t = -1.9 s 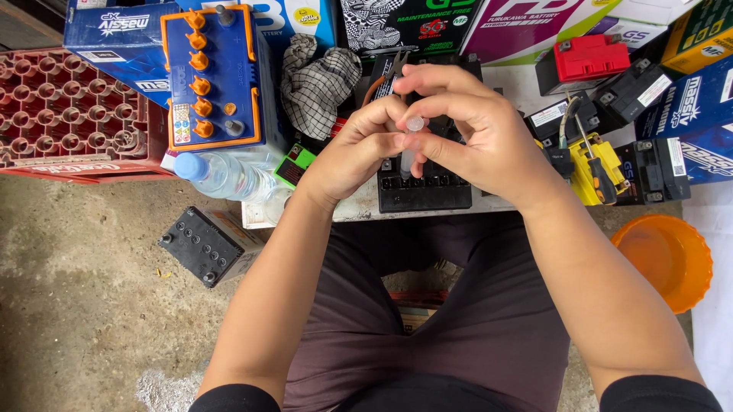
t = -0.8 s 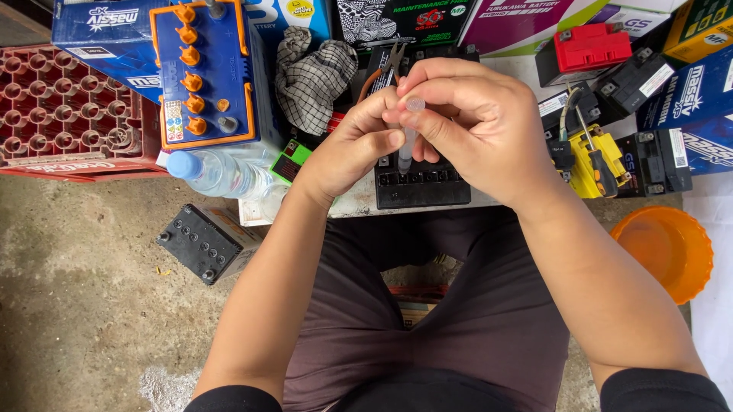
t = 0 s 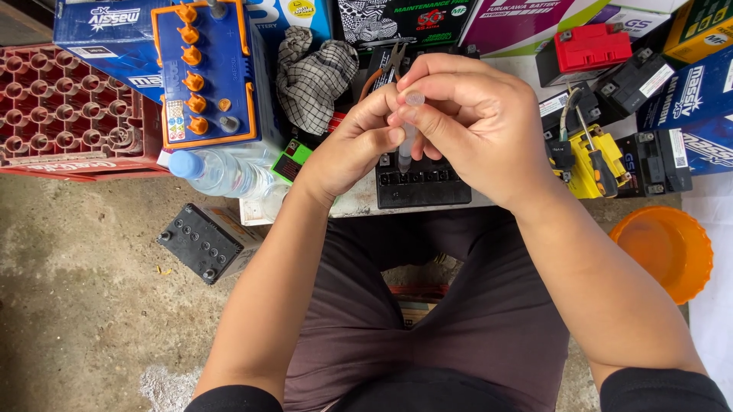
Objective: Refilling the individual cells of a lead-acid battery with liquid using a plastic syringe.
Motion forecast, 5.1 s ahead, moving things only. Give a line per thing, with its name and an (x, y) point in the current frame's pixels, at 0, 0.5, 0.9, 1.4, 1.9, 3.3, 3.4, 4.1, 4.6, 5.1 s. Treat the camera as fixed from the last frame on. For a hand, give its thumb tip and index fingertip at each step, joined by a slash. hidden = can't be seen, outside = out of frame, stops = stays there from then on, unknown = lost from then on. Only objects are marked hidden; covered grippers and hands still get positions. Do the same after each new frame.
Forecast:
left hand: (404, 130)/(414, 127) (405, 128)/(402, 128) (407, 129)/(424, 134) (406, 130)/(422, 136) (408, 131)/(437, 102) (410, 138)/(383, 142) (409, 136)/(429, 131) (410, 135)/(426, 141) (410, 141)/(389, 144) (409, 140)/(405, 146)
right hand: (402, 107)/(403, 105) (399, 105)/(397, 102) (405, 105)/(406, 99) (401, 107)/(379, 102) (407, 91)/(392, 112) (409, 97)/(388, 118) (408, 94)/(386, 118) (415, 83)/(390, 103) (412, 93)/(393, 126) (410, 84)/(394, 121)

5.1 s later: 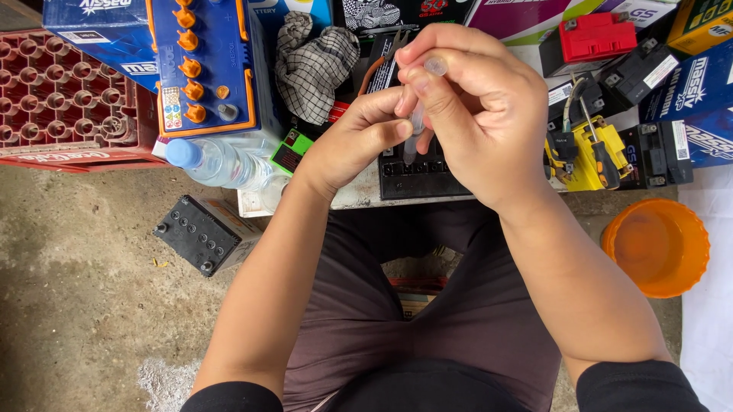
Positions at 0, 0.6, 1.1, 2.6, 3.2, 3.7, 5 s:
clear plastic syringe: (418, 116) (418, 116) (416, 122) (316, 311) (281, 278) (275, 262) (276, 256)
left hand: (414, 125)/(409, 132) (415, 122)/(411, 133) (411, 128)/(424, 129) (321, 333)/(329, 327) (271, 312)/(267, 287) (278, 308)/(267, 257) (287, 290)/(274, 250)
right hand: (418, 64)/(400, 104) (417, 64)/(399, 100) (410, 77)/(400, 80) (334, 384)/(322, 314) (288, 331)/(276, 284) (284, 305)/(276, 261) (279, 290)/(276, 261)

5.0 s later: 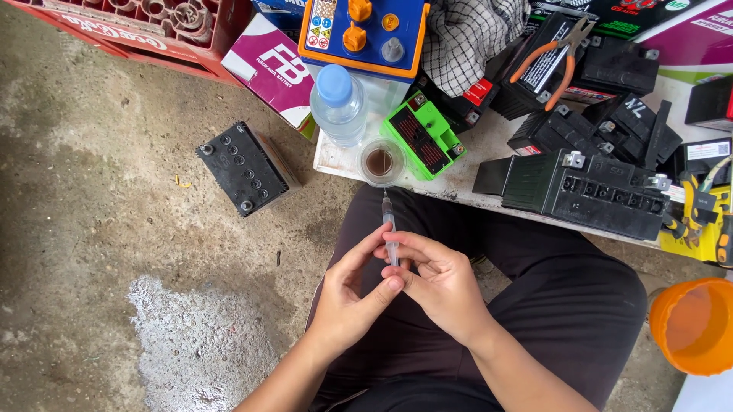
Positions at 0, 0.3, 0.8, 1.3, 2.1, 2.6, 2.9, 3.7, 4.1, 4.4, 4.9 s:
clear plastic syringe: (391, 236) (392, 235) (391, 234) (391, 234) (389, 232) (389, 233) (389, 237) (498, 290) (642, 317) outside outside
left hand: (401, 279)/(387, 227) (401, 279)/(388, 227) (399, 276)/(389, 229) (399, 275)/(389, 230) (397, 274)/(387, 233) (397, 276)/(388, 239) (396, 279)/(388, 239) (498, 338)/(502, 299) (676, 358)/(679, 305) outside outside
right hand: (386, 275)/(385, 240) (387, 275)/(386, 240) (387, 271)/(386, 241) (386, 270)/(384, 242) (386, 268)/(385, 245) (387, 271)/(384, 249) (387, 274)/(385, 252) (500, 314)/(512, 284) (609, 301)/(638, 269) outside (701, 186)/(712, 163)

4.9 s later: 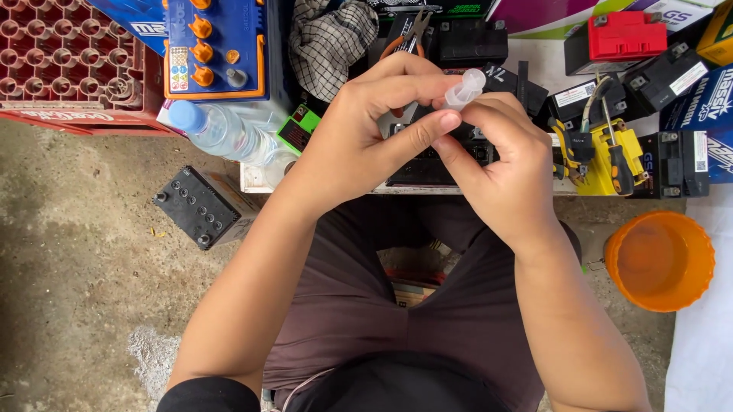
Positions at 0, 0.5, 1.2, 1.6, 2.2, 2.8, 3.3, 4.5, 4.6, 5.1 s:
clear plastic syringe: (462, 95) (445, 93) (458, 112) (449, 121) (441, 125) (438, 124) (434, 124) (434, 125) (436, 124) (441, 119)
left hand: (454, 120)/(474, 83) (440, 119)/(453, 91) (447, 133)/(460, 120) (440, 141)/(458, 112) (436, 117)/(457, 116) (432, 122)/(443, 121) (434, 123)/(437, 118) (433, 124)/(447, 122) stops
right hand: (436, 126)/(439, 107) (478, 117)/(480, 82) (442, 110)/(437, 81) (439, 117)/(430, 102) (439, 118)/(425, 99) (437, 116)/(431, 107) (433, 109)/(432, 102) (432, 117)/(429, 107) (435, 115)/(430, 109) (443, 104)/(442, 95)

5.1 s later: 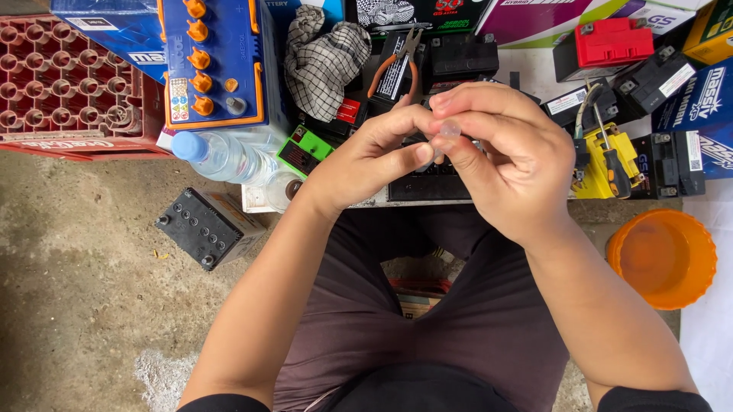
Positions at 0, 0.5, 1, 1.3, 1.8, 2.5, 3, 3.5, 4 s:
left hand: (433, 151)/(442, 145) (431, 150)/(444, 150) (429, 149)/(449, 142) (433, 148)/(453, 142) (429, 145)/(459, 130) (429, 151)/(444, 152) (424, 154)/(445, 137) (428, 150)/(438, 92) (429, 152)/(432, 100)
right hand: (441, 133)/(439, 124) (440, 130)/(441, 124) (437, 136)/(419, 105) (437, 147)/(415, 142) (433, 134)/(416, 129) (442, 117)/(419, 121) (444, 122)/(426, 131) (445, 121)/(428, 128) (446, 122)/(433, 129)

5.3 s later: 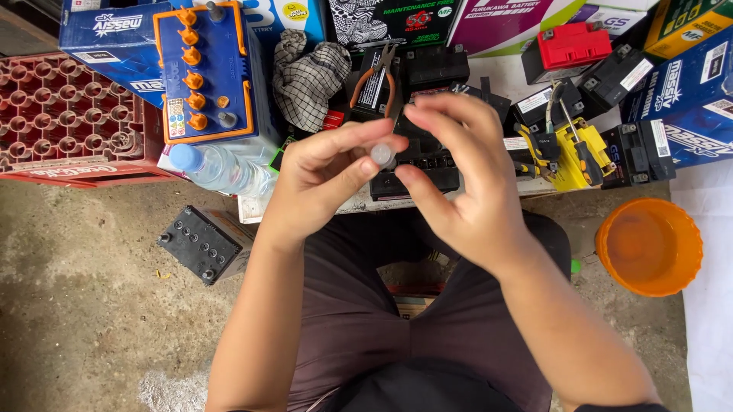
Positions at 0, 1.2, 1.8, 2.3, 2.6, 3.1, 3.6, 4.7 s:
clear plastic syringe: (385, 158) (300, 271) (276, 245) (280, 233) (280, 230) (278, 229) (275, 231) (257, 247)
left hand: (376, 167)/(387, 125) (315, 305)/(305, 288) (292, 262)/(252, 231) (292, 245)/(263, 228) (292, 240)/(264, 239) (290, 239)/(262, 246) (282, 241)/(253, 251) (243, 265)/(224, 273)
right hand: (402, 164)/(412, 111) (326, 282)/(312, 250) (433, 271)/(429, 244) (426, 260)/(426, 233) (428, 258)/(430, 229) (429, 257)/(431, 228) (429, 257)/(431, 229) (414, 268)/(413, 240)

